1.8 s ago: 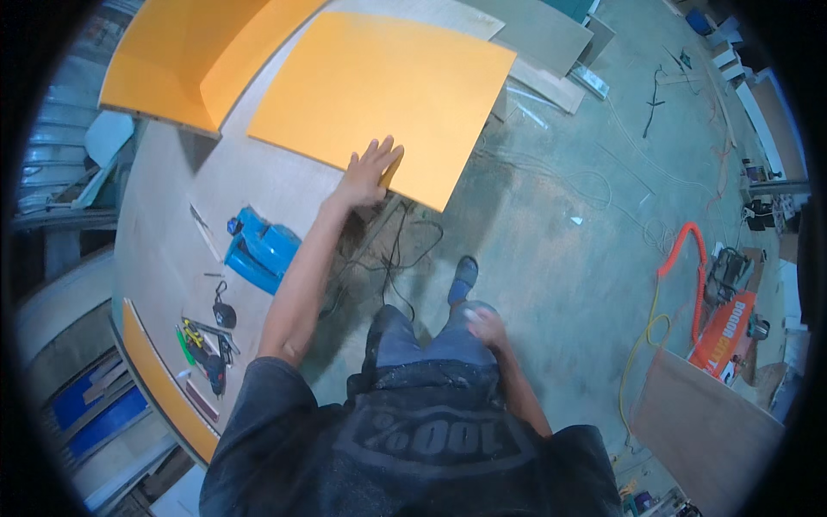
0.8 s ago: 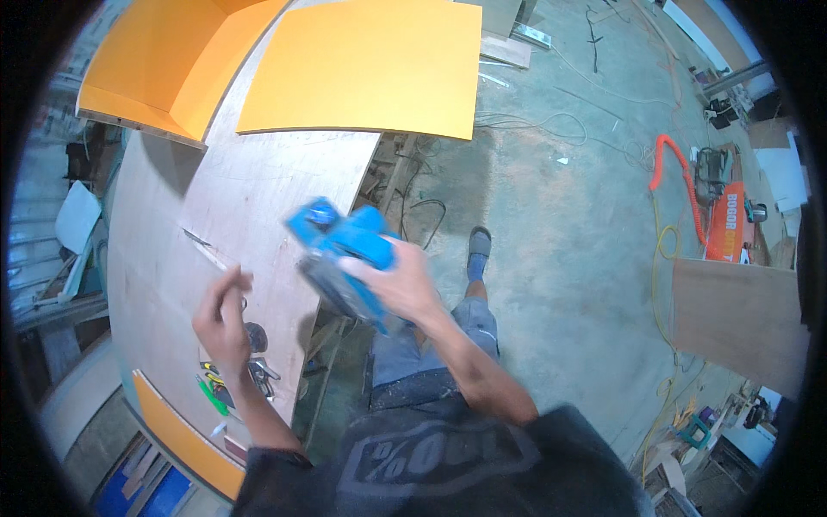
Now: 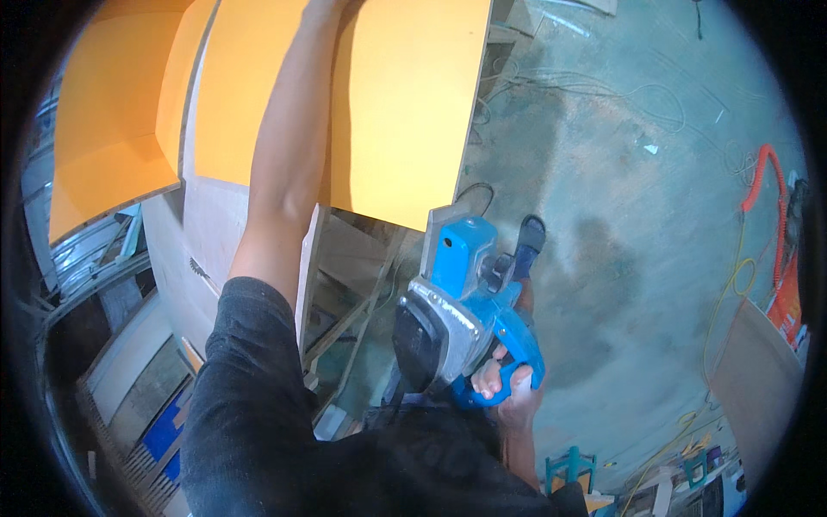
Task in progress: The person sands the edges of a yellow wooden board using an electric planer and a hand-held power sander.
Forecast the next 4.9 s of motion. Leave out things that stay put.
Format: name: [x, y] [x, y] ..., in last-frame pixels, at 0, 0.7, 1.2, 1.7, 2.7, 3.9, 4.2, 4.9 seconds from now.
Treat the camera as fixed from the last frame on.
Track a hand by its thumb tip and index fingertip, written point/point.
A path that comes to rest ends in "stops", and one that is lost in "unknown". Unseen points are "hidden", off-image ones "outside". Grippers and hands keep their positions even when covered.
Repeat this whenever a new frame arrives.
flat yellow wooden board: [346, 88] [356, 100] [348, 70] [364, 13] outside [351, 92] [359, 99] [360, 81]
blue electric planer: [463, 310] [458, 291] [466, 258] [492, 182] outside [494, 302] [469, 297] [466, 269]
right hand: [525, 370]/[495, 351] [519, 367]/[491, 357] [539, 326]/[507, 323] [576, 252]/[536, 254] [650, 19]/[615, 21] [566, 363]/[523, 345] [539, 361]/[497, 344] [538, 324]/[497, 320]

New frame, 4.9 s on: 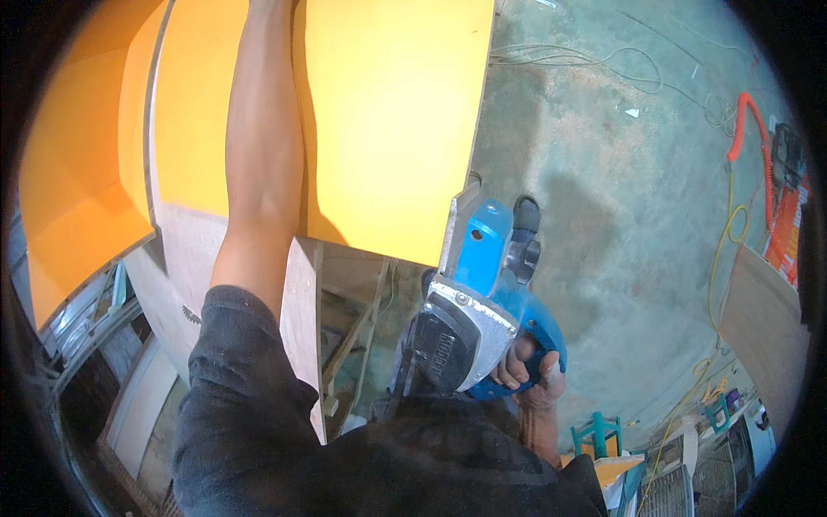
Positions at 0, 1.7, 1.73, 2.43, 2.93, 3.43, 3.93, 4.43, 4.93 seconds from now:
flat yellow wooden board: [323, 103] [332, 1] outside outside [367, 15] [369, 26] outside outside [333, 25]
blue electric planer: [481, 308] [566, 42] [568, 35] outside [642, 84] [566, 167] [560, 112] [568, 105] [573, 73]
right hand: [562, 352]/[519, 351] [664, 57]/[629, 62] [665, 51]/[630, 56] unknown

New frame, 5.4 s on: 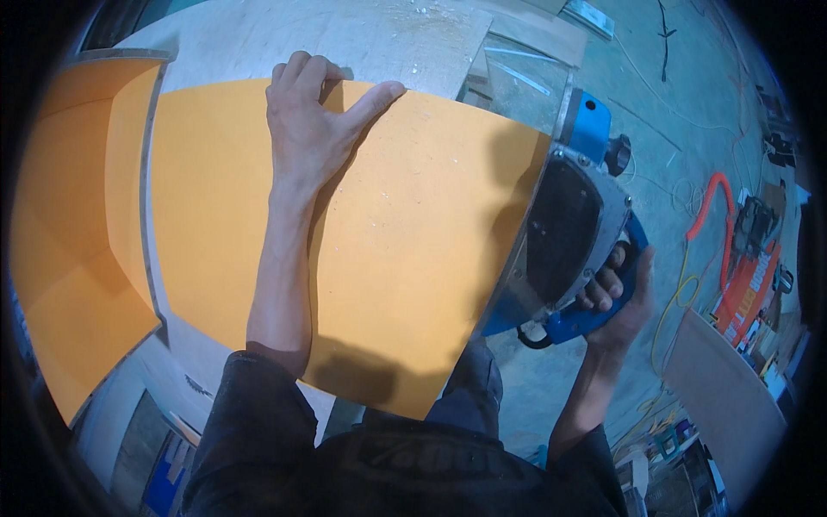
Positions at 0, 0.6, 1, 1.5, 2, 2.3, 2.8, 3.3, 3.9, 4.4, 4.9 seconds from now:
flat yellow wooden board: [336, 235] [351, 223] [340, 214] [346, 227] [330, 236] [303, 214] [332, 197] [339, 211] [348, 253] [345, 307] [340, 312]
blue electric planer: [575, 222] [574, 290] [553, 356] [556, 360] [552, 351] [523, 371] [479, 362] [480, 353] [487, 353] [493, 343] [567, 278]
left hand: [393, 92]/[346, 89] [409, 67]/[353, 75] [385, 37]/[356, 29] [517, 79]/[496, 50] [513, 40]/[476, 31] [387, 23]/[350, 20] [417, 27]/[369, 26] [418, 25]/[368, 42] [431, 77]/[367, 85] [430, 163]/[362, 155] [431, 173]/[370, 167]
right hand: [652, 248]/[619, 256] [627, 312]/[600, 307] [556, 360]/[556, 361] [550, 378]/[567, 372] [568, 362]/[560, 366] [573, 391]/[548, 387] [536, 384]/[519, 386] [530, 382]/[518, 382] [535, 378]/[522, 377] [550, 367]/[526, 372] [635, 298]/[605, 304]

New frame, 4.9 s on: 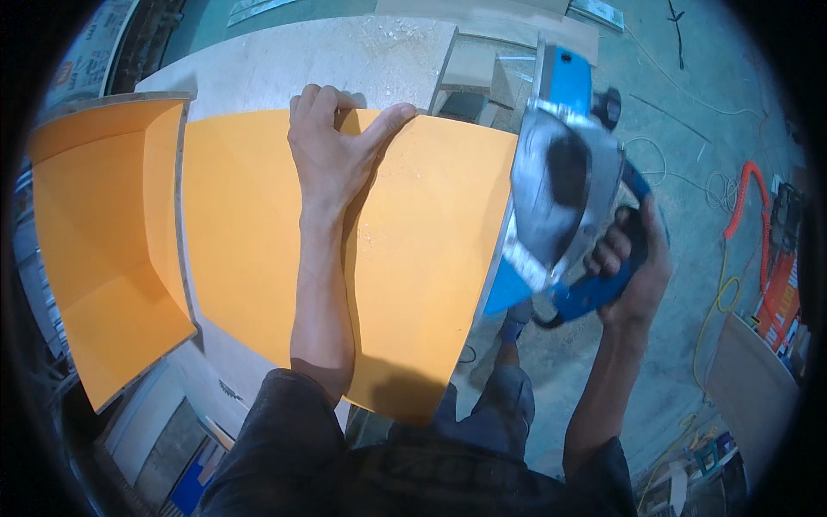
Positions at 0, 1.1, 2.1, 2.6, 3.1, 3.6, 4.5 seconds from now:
flat yellow wooden board: [336, 252] [321, 232] [316, 294] [308, 307] [314, 279] [317, 276] [310, 278]
blue electric planer: [569, 194] [491, 361] [513, 336] [555, 255] [576, 345] [600, 410] [595, 393]
left hand: [403, 113]/[353, 117] [352, 44]/[318, 60] [376, 127]/[309, 160] [380, 153]/[314, 176] [344, 101]/[310, 131] [476, 122]/[432, 96] [413, 418]/[388, 389]
right hand: [654, 198]/[623, 218] [557, 395]/[534, 395] [599, 356]/[563, 368] [650, 265]/[616, 280] [623, 351]/[606, 355] [629, 409]/[619, 412] [617, 388]/[610, 395]

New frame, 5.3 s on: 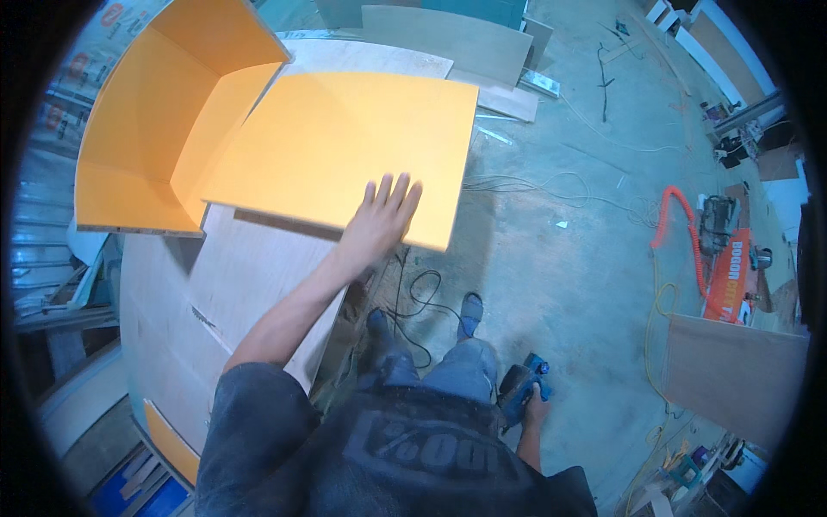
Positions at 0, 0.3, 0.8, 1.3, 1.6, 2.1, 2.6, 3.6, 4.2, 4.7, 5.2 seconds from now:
flat yellow wooden board: [346, 149] [328, 101] [328, 88] [334, 88] [335, 91] [364, 149] [361, 177] [372, 188] stops
blue electric planer: [522, 390] [516, 398] [514, 400] [519, 393] [517, 393] [512, 383] [471, 320] [432, 311] [437, 297] [445, 279] [455, 263]
left hand: [389, 223]/[414, 183] [424, 137]/[432, 122] [426, 110]/[442, 94] [432, 109]/[444, 92] [432, 112]/[448, 93] [401, 220]/[423, 188] [364, 256]/[395, 220] [450, 94]/[430, 86] [447, 90]/[427, 92] stops
right hand: [537, 385]/[532, 391] [524, 399]/[517, 406] [517, 404]/[510, 413] [524, 398]/[517, 405] [519, 399]/[513, 405] [521, 383]/[518, 388] [513, 332]/[497, 334] [469, 336]/[455, 340] [473, 323]/[460, 328] [486, 299]/[469, 305] [507, 275]/[484, 279]

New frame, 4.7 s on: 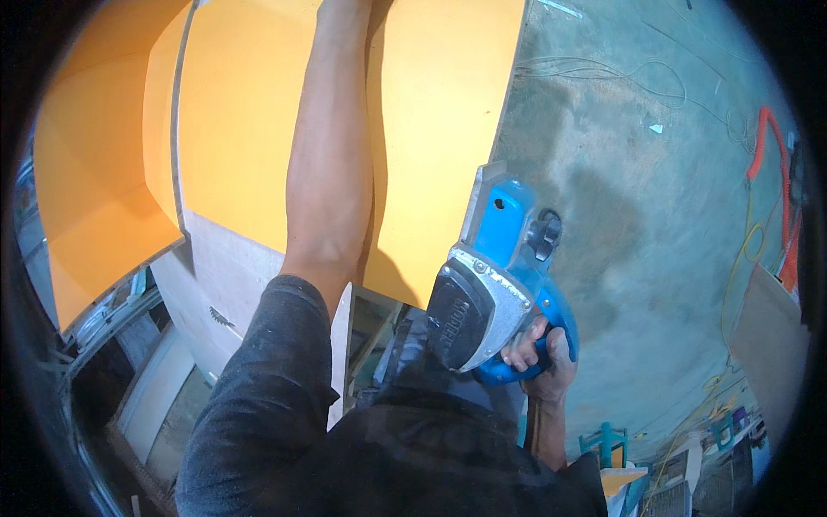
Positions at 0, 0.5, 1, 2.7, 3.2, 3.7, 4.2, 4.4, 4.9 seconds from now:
flat yellow wooden board: [346, 129] [344, 133] [364, 138] [325, 72] [324, 57] [323, 53] [338, 44] [359, 51] [355, 75]
blue electric planer: [498, 284] [514, 259] [557, 232] [612, 68] [617, 44] [614, 20] [641, 116] [644, 227] [633, 328]
right hand: [563, 333]/[534, 332] [604, 297]/[563, 301] [643, 251]/[602, 262] [694, 66]/[664, 80] [699, 46]/[668, 48] [689, 17]/[663, 18] [710, 131]/[687, 136] [688, 236]/[672, 240] [661, 328]/[651, 328]

